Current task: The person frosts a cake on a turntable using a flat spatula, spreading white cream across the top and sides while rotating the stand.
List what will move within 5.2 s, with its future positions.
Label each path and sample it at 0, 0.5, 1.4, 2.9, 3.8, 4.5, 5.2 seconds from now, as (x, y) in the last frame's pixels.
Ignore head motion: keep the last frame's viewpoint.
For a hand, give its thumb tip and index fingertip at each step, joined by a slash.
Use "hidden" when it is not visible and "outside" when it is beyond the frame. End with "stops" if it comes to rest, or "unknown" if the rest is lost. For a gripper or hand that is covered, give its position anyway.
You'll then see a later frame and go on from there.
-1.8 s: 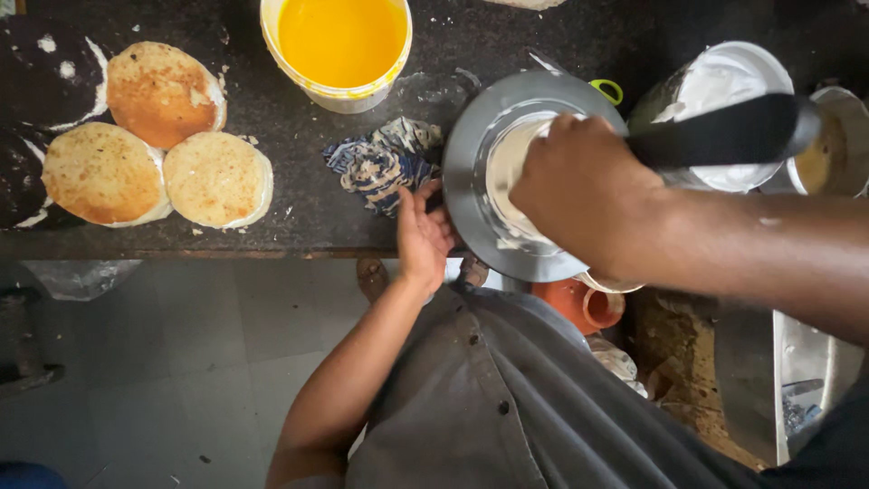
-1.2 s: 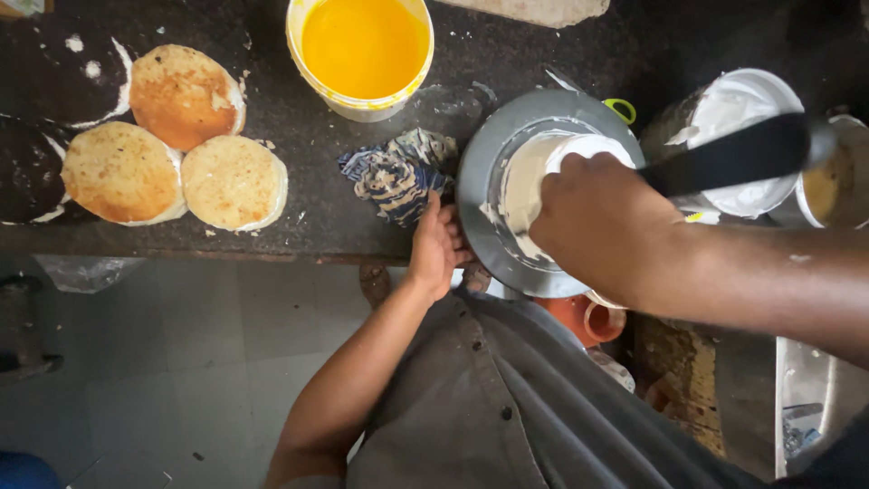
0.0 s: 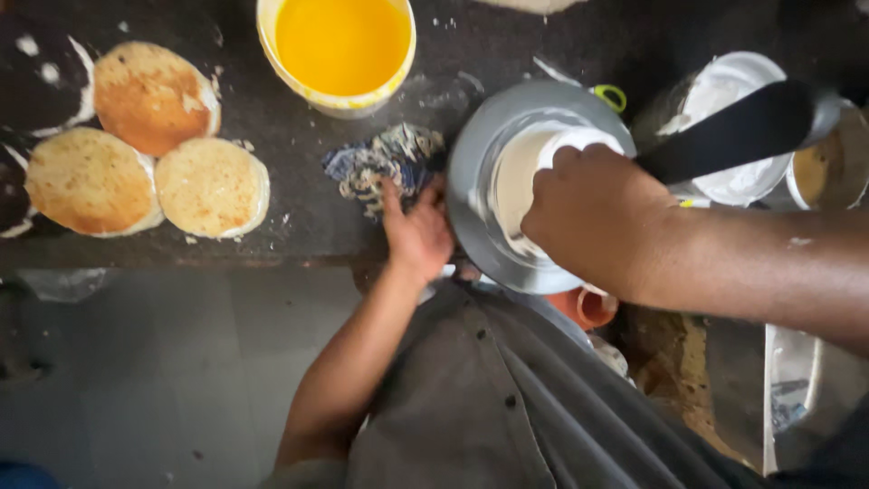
grey round cake turntable: (542, 186) (544, 183) (549, 188) (567, 186) (589, 155) (585, 123) (572, 131)
white frosted cake: (546, 177) (550, 174) (556, 177) (573, 176) (603, 149) (587, 114) (571, 122)
black-handled icing spatula: hidden hidden hidden hidden outside outside (834, 190)
left hand: (402, 185)/(463, 185) (400, 179)/(458, 177) (421, 179)/(472, 187) (433, 157)/(486, 175) (496, 157)/(500, 152) (505, 126)/(496, 117) (494, 124)/(495, 122)
right hand: (605, 276)/(564, 232) (618, 291)/(581, 232) (619, 298)/(574, 236) (632, 299)/(595, 232) (777, 186)/(799, 184) (726, 255)/(718, 247) (724, 212)/(757, 209)

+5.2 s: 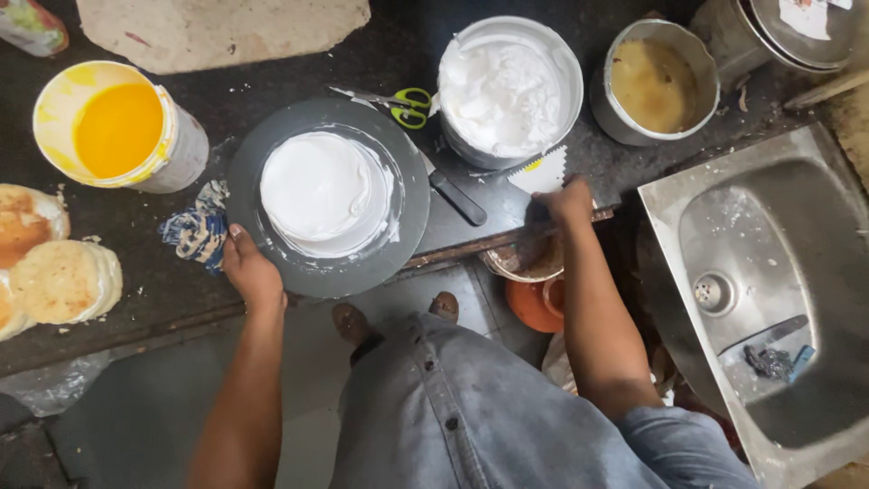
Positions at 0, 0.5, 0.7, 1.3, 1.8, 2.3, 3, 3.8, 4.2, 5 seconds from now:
grey round cake turntable: (327, 198) (315, 194) (306, 190) (346, 195) (370, 195) (334, 200) (321, 199) (319, 196) (331, 198) (341, 193)
white frosted cake: (322, 192) (306, 188) (296, 183) (343, 186) (371, 185) (331, 191) (318, 190) (317, 186) (328, 188) (339, 185)
white triangular serrated scraper: (543, 173) (590, 157) (535, 192) (513, 200) (447, 193) (399, 224) (383, 228) (384, 230) (394, 235) (410, 266)
left hand: (233, 229)/(250, 222) (217, 226)/(236, 219) (208, 228)/(228, 220) (242, 170)/(251, 179) (277, 199)/(288, 198) (257, 266)/(273, 259) (283, 296)/(290, 293) (318, 302)/(331, 302) (340, 309)/(350, 302) (326, 311)/(327, 292)
right hand: (536, 196)/(564, 180) (591, 185)/(596, 174) (543, 224)/(545, 220) (526, 228)/(524, 218) (461, 231)/(456, 224) (406, 268)/(402, 244) (393, 276)/(387, 250) (390, 280)/(385, 253) (398, 281)/(392, 252) (436, 290)/(424, 271)

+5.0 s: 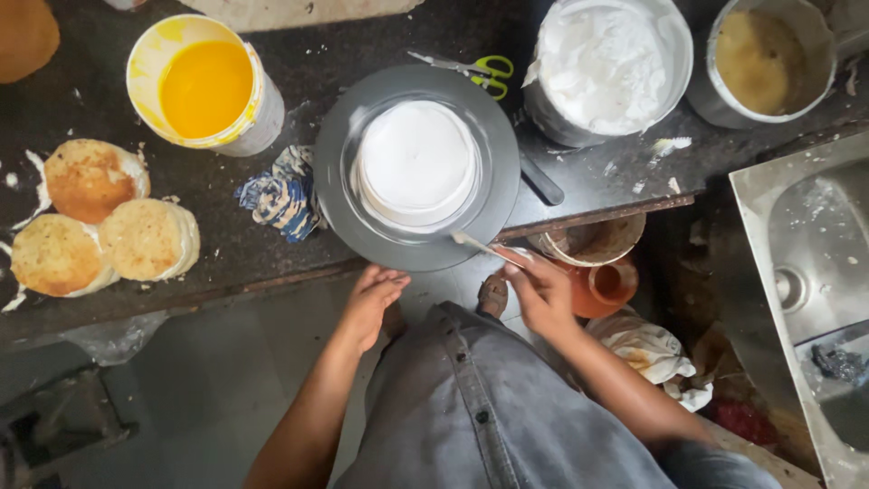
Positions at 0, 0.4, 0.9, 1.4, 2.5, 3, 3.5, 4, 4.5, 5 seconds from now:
white triangular serrated scraper: (479, 244) (571, 149) (488, 158) (464, 204) (469, 207) (465, 241) (548, 179) (485, 181) (480, 191) (472, 200)
left hand: (394, 282)/(395, 265) (299, 216)/(326, 206) (318, 149)/(318, 153) (295, 242)/(305, 229) (365, 250)/(374, 247) (349, 265)/(348, 247) (300, 156)/(306, 155) (415, 295)/(417, 282) (350, 223)/(356, 224) (406, 278)/(413, 273)
right hand: (513, 265)/(502, 245) (600, 184)/(591, 161) (512, 193)/(507, 173) (476, 245)/(473, 225) (476, 251)/(474, 227) (509, 257)/(500, 235) (580, 209)/(568, 185) (498, 215)/(495, 193) (490, 234)/(490, 209) (481, 246)/(481, 220)

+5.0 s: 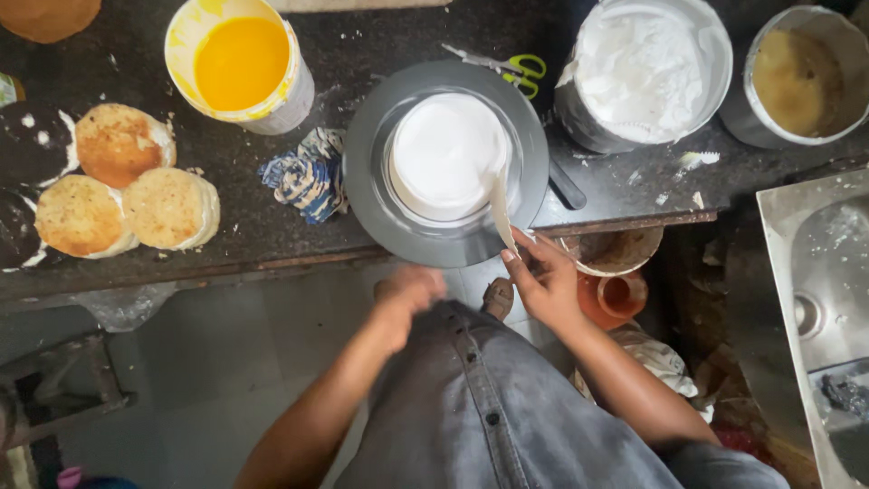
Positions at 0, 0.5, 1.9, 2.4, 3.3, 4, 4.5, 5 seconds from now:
white triangular serrated scraper: (501, 208) (499, 207) (480, 237) (612, 132) (519, 169) (626, 126) (552, 159) (495, 201)
left hand: (422, 277)/(429, 273) (367, 239)/(369, 241) (386, 280)/(383, 256) (368, 212)/(376, 209) (398, 243)/(403, 235) (345, 183)/(352, 177) (353, 147)/(362, 149) (387, 248)/(383, 238)
right hand: (505, 255)/(508, 228) (504, 255)/(505, 229) (504, 277)/(504, 253) (635, 174)/(629, 151) (542, 208)/(536, 191) (634, 179)/(632, 154) (572, 201)/(575, 179) (511, 243)/(507, 223)

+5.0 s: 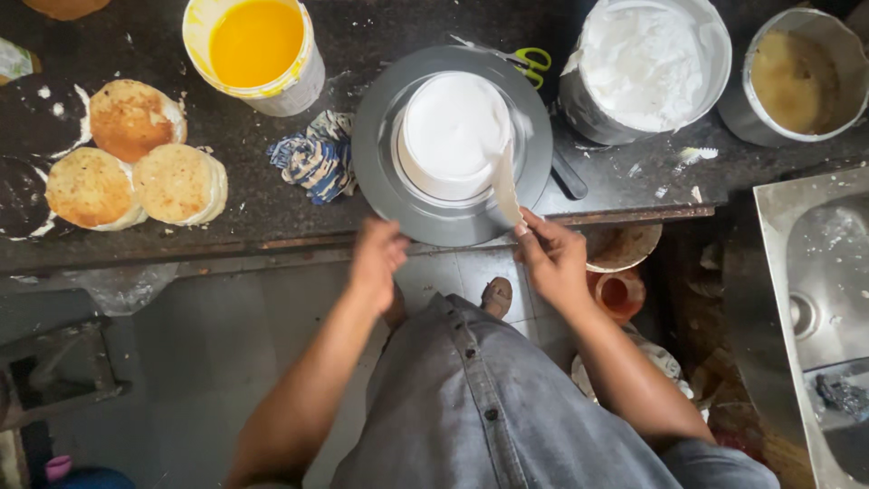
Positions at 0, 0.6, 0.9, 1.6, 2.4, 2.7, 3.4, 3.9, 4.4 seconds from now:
grey round cake turntable: (452, 145) (438, 140) (438, 141) (449, 147) (435, 141) (431, 136) (441, 134) (437, 143) (452, 150)
white frosted cake: (455, 134) (439, 127) (439, 129) (451, 136) (439, 128) (432, 124) (444, 121) (438, 130) (452, 137)
white triangular serrated scraper: (505, 186) (488, 189) (489, 191) (495, 227) (518, 123) (485, 156) (488, 176) (483, 192) (654, 138)
left hand: (394, 228)/(390, 219) (402, 231)/(398, 233) (370, 206)/(384, 206) (381, 212)/(388, 214) (352, 147)/(356, 143) (426, 249)/(426, 243) (340, 132)/(334, 128) (421, 263)/(414, 241) (396, 243)/(395, 227)
right hand: (519, 229)/(516, 208) (502, 235)/(500, 212) (503, 235)/(502, 212) (540, 244)/(533, 226) (556, 164)/(555, 145) (508, 196)/(508, 178) (498, 223)/(498, 200) (489, 239)/(490, 214) (655, 198)/(655, 173)

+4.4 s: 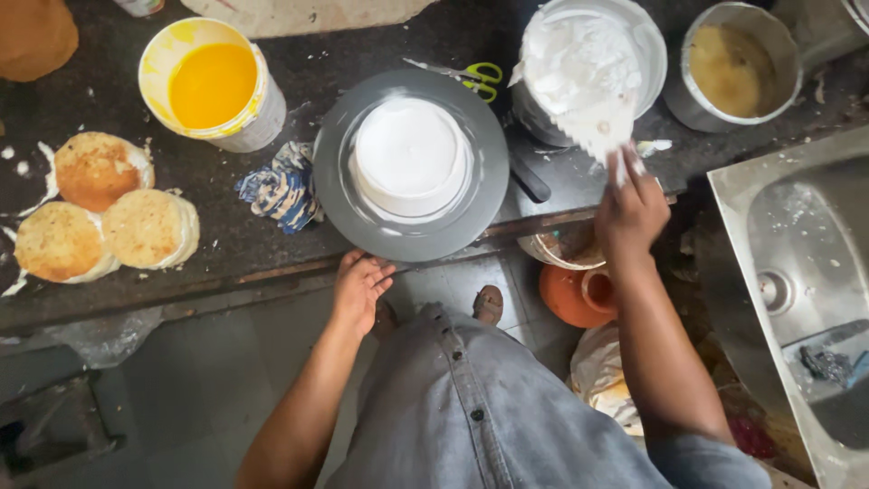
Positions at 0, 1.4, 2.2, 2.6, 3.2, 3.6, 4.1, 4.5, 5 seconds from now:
grey round cake turntable: (411, 166) (408, 187) stops
white frosted cake: (409, 153) (408, 175) stops
black-handled icing spatula: (519, 171) (527, 203) (650, 217) (478, 176) (520, 187) (530, 188) (610, 190) (547, 251) (489, 205)
white triangular serrated scraper: (597, 128) (595, 169) stops
left hand: (373, 265)/(369, 249) (363, 285)/(345, 267) (525, 305)/(500, 286) (454, 275)/(448, 250) (416, 290)/(415, 281) (435, 304)/(430, 286) (527, 300)/(504, 278) (487, 321)/(482, 300) (459, 302)/(445, 272)
right hand: (612, 182)/(607, 159) (521, 226)/(532, 191) (721, 216)/(727, 214) (581, 151)/(581, 146) (544, 235)/(546, 210) (526, 225)/(524, 196) (546, 237)/(548, 232) (721, 150)/(718, 149) (531, 230)/(524, 193)

